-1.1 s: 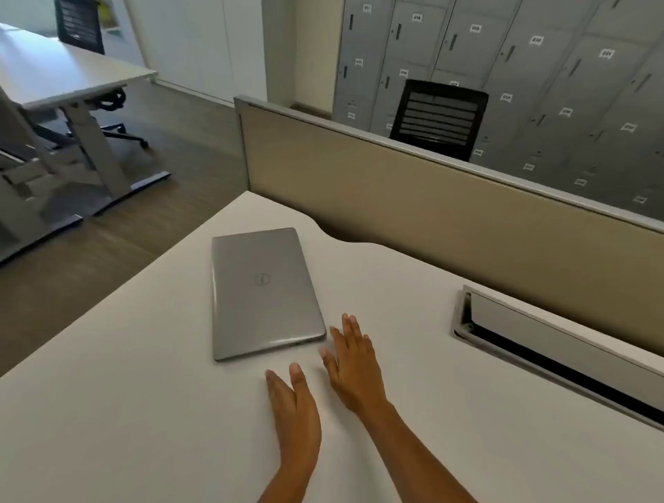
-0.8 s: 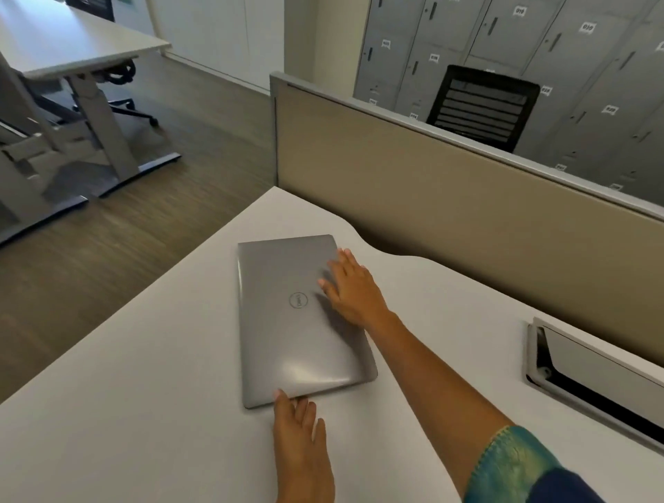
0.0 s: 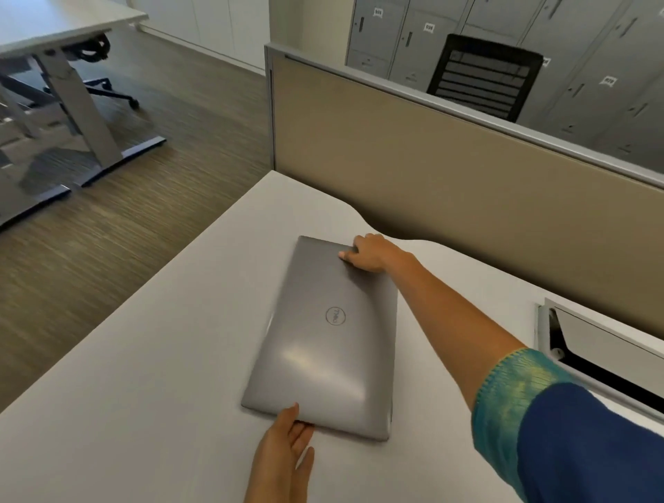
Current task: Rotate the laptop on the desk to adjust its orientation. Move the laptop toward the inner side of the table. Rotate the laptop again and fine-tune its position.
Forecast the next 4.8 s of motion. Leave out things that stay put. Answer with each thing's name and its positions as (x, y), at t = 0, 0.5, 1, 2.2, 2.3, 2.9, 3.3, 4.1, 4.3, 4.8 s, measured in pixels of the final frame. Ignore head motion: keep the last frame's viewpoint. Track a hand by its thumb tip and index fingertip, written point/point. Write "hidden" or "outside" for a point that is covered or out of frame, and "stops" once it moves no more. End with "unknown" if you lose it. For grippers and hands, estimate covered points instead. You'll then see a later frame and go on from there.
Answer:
silver Dell laptop: (334, 322) (427, 453) outside outside outside outside outside outside outside outside
left hand: (297, 408)/(300, 405) (347, 461)/(332, 456) outside outside outside outside outside outside outside outside
right hand: (341, 253)/(359, 251) (500, 417)/(515, 430) outside outside outside outside outside outside outside outside

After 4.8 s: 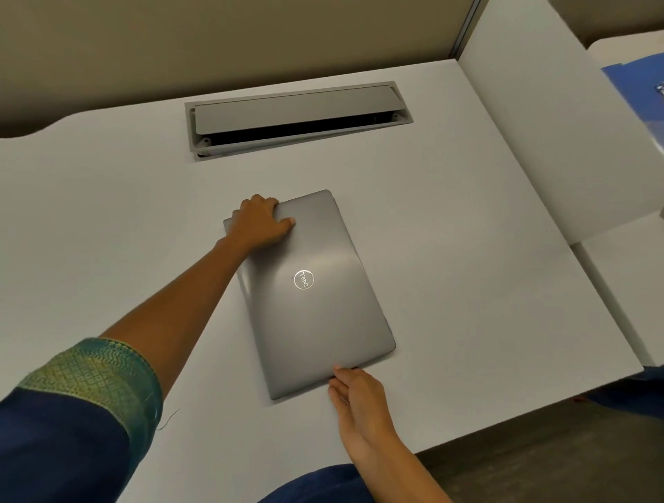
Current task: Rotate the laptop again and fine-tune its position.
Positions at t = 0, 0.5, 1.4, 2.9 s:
silver Dell laptop: (305, 284) (298, 297) (310, 293) (312, 289)
left hand: (291, 220)/(274, 206) (223, 266)/(214, 275) (222, 312)/(217, 315) (229, 315)/(218, 309)
right hand: (331, 374)/(329, 367) (379, 322)/(376, 310) (389, 278)/(389, 271) (391, 273)/(389, 259)

